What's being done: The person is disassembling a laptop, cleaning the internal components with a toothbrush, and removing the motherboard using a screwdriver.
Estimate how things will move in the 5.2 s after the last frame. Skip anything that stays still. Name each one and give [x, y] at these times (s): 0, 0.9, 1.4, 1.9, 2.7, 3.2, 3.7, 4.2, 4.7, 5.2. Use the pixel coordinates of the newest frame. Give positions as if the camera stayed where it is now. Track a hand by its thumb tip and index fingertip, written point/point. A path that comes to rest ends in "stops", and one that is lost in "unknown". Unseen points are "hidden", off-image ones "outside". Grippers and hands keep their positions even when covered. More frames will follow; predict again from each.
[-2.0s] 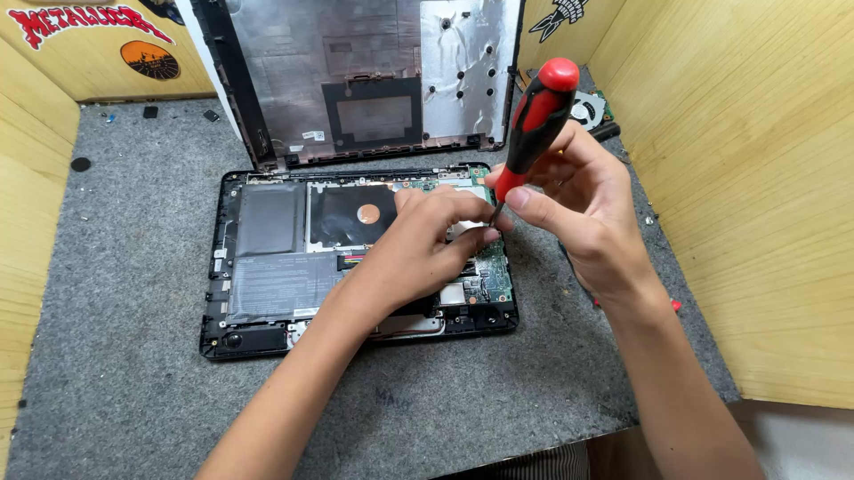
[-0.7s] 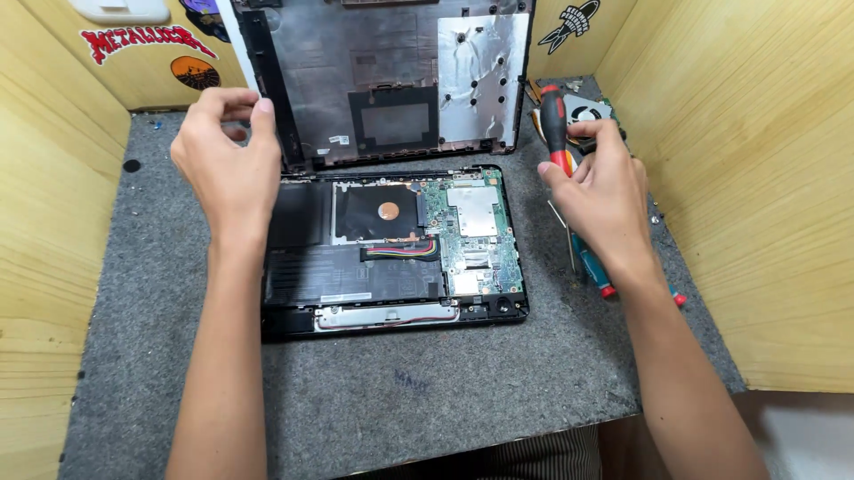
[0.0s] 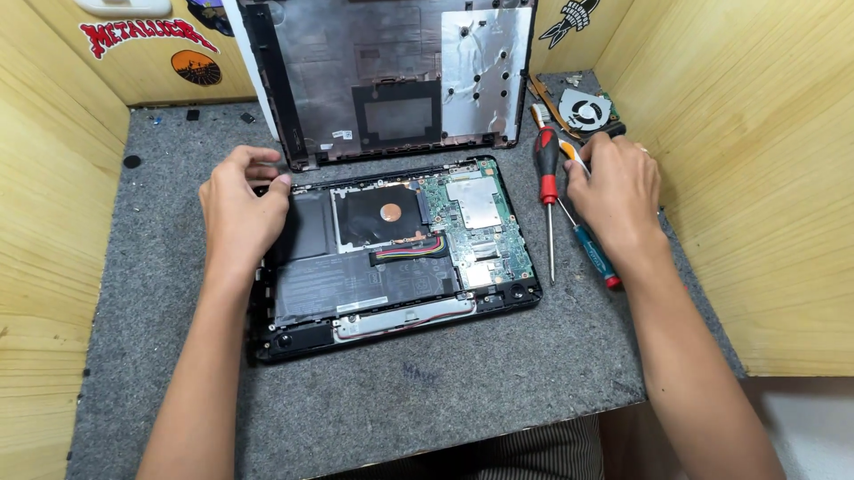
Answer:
orange and white toothbrush: [574, 156] [488, 267] [550, 315] [594, 327] [521, 318] [447, 354] [354, 370] [340, 373] [400, 363] [316, 279]
left hand: [283, 180]/[278, 157] [288, 174]/[302, 174] [290, 178]/[306, 177] [291, 177]/[307, 177] [290, 175]/[308, 174] [262, 160]/[283, 155] [259, 158]/[279, 151] [274, 164]/[292, 158] [265, 160]/[279, 154] [241, 161]/[244, 129]
right hand: [573, 167]/[585, 164] [495, 291]/[510, 290] [558, 335]/[561, 332] [604, 346]/[604, 354] [525, 343]/[535, 337] [457, 370]/[464, 365] [368, 384]/[369, 368] [354, 390]/[357, 377] [416, 378]/[417, 361] [345, 286]/[355, 287]

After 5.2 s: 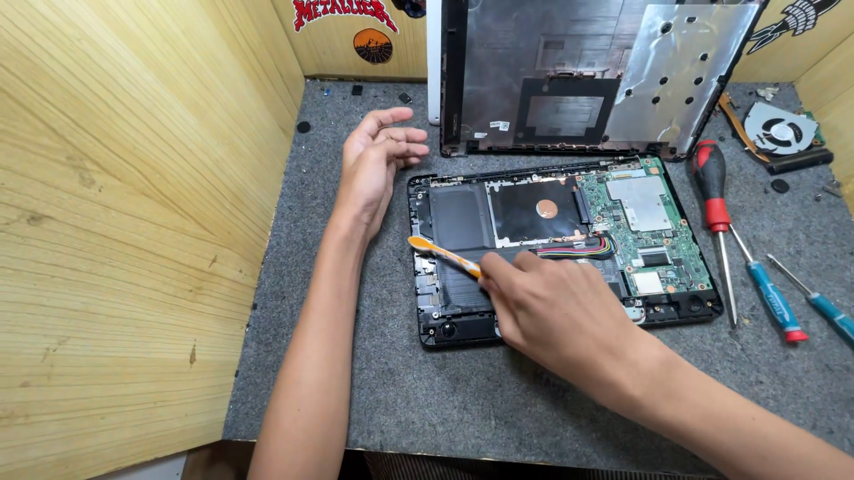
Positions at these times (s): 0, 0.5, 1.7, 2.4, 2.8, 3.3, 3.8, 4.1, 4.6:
orange and white toothbrush: [471, 268] [496, 286] [808, 170] stops
black laptop bottom cover: [587, 75] [587, 75] [593, 98] [576, 144] [587, 214] [578, 244] [565, 254] stops
left hand: [403, 143]/[411, 113] [380, 130]/[377, 108] [422, 141]/[433, 126] [425, 166]/[421, 190] [439, 201]/[455, 175] [411, 216]/[447, 184] [413, 190]/[443, 182] [443, 195]/[429, 176] [420, 186]/[418, 182]
right hand: [497, 280]/[502, 283] [506, 292]/[515, 299] [696, 146]/[699, 137] [698, 147]/[692, 141] [694, 177]/[670, 157] [734, 199]/[649, 154] [716, 205]/[645, 157] [658, 193]/[655, 151] [685, 172]/[693, 163]

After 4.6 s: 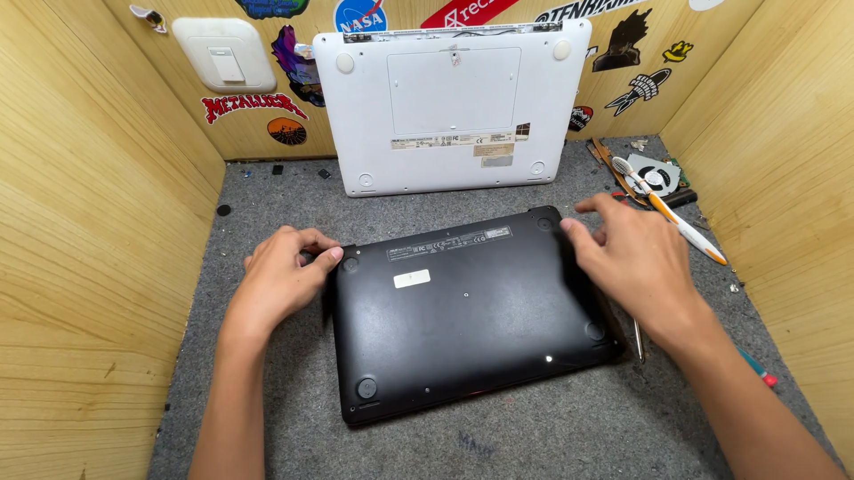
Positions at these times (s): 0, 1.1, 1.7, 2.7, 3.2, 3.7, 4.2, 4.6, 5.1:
orange and white toothbrush: [664, 209] [679, 169] [415, 287] [385, 285] [401, 276] [414, 264] [408, 275] [399, 296] [578, 292]
left hand: [338, 257]/[339, 251] [349, 296]/[350, 250] [355, 303]/[354, 245] [358, 297]/[363, 247] [360, 302]/[356, 244] [359, 302]/[354, 244] [357, 302]/[354, 244] [342, 281]/[352, 246] [384, 241]/[358, 244]
right hand: [571, 223]/[580, 213] [681, 187]/[702, 188] [449, 304]/[434, 300] [427, 318]/[418, 303] [431, 281]/[432, 289] [440, 265]/[438, 268] [435, 283]/[431, 285] [428, 306]/[421, 308] [601, 325]/[601, 316]

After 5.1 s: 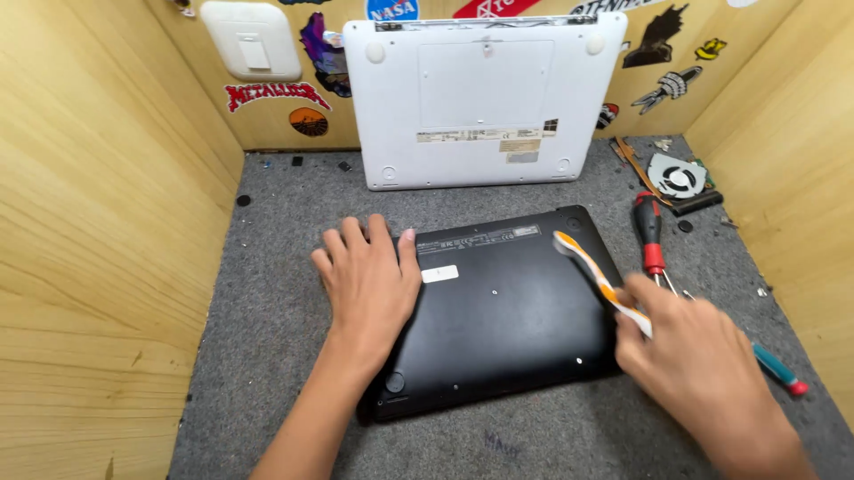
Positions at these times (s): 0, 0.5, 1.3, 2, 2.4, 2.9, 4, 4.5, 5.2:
orange and white toothbrush: [607, 289] [692, 265] [733, 267] stops
black laptop body: [494, 313] [502, 305] [494, 300] [507, 287] [514, 279] [514, 279] [507, 239] [504, 229] [506, 227]
black laptop bottom cover: [494, 305] [499, 299] [490, 295] [497, 282] [499, 273] [498, 272] [491, 232] [487, 223] [488, 222]
left hand: [408, 234]/[380, 237] [469, 268]/[440, 226] [489, 425]/[492, 270] [486, 392]/[500, 308] [481, 365]/[496, 303] [507, 342]/[518, 341] [474, 300]/[491, 299] [442, 294]/[471, 272] [443, 283]/[452, 286]
right hand: [630, 324]/[629, 314] [696, 295]/[699, 286] [562, 390]/[572, 260] [606, 327]/[628, 247] [600, 341]/[601, 293] [591, 337]/[594, 300] [568, 302]/[562, 260] [564, 282]/[571, 261] [549, 288]/[560, 249]

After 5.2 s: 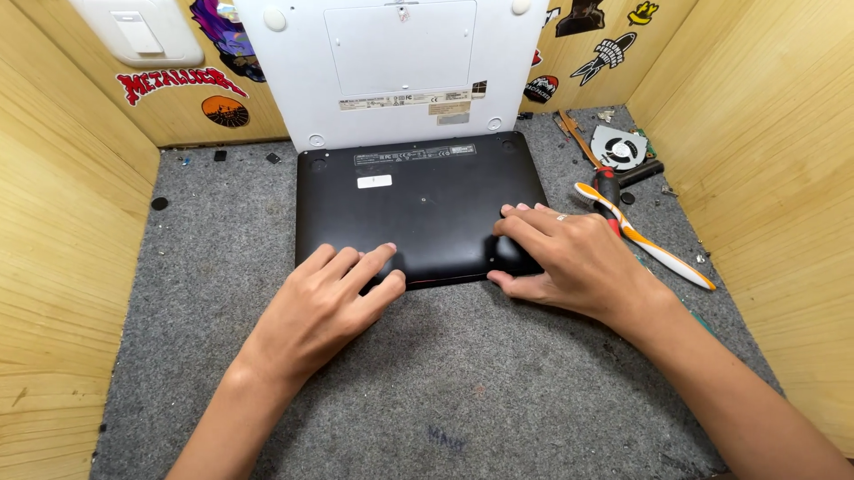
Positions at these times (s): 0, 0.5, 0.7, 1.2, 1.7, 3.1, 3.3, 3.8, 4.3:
black laptop body: [424, 217] [423, 260] stops
black laptop bottom cover: [423, 211] [424, 207] [424, 195] [423, 180] [410, 185] [421, 186] [418, 186] [420, 187] [429, 193]
left hand: [377, 280]/[388, 282] [379, 272]/[387, 282] [362, 249]/[368, 260] [292, 210]/[291, 207] [256, 202]/[252, 198] [298, 210]/[279, 198] [296, 210]/[277, 198] [298, 212]/[279, 200] [313, 234]/[297, 217]
right hand: [494, 275]/[501, 233] [501, 265]/[505, 231] [507, 236]/[526, 204] [536, 206]/[590, 149] [524, 218]/[563, 163] [479, 269]/[559, 151] [473, 270]/[559, 153] [491, 258]/[544, 165] [542, 241]/[553, 163]

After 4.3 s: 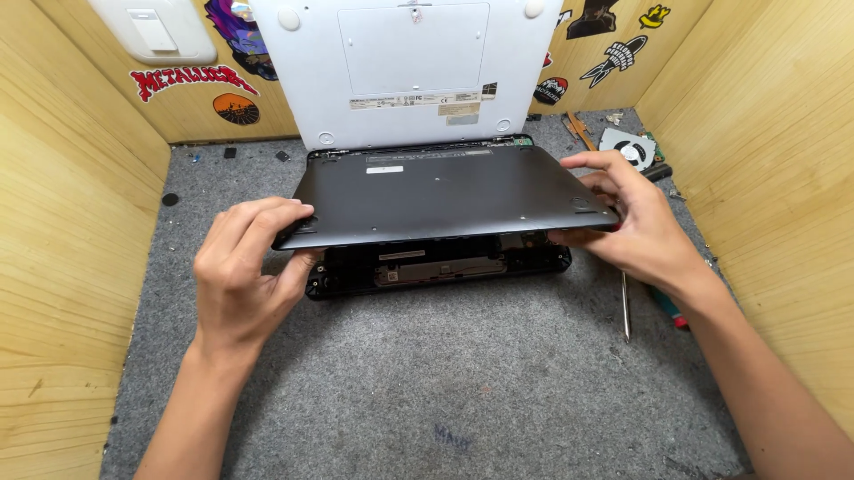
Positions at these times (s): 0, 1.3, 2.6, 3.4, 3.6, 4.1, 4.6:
black laptop body: [434, 265] [434, 265] [434, 265] [446, 218] [444, 216] [445, 207] [438, 208]
black laptop bottom cover: [438, 192] [434, 209] [431, 210] [432, 200] stops
left hand: [322, 231]/[307, 213] [357, 309]/[314, 195] [384, 292]/[395, 235] [393, 253]/[400, 245] [390, 261]/[400, 246] [359, 243]/[371, 227] [359, 260]/[366, 239]
right hand: [549, 241]/[562, 163] [539, 219]/[545, 184] [480, 274]/[491, 251] [514, 243]/[507, 242] [517, 245]/[510, 239] [563, 219]/[556, 232] [556, 228]/[537, 238]

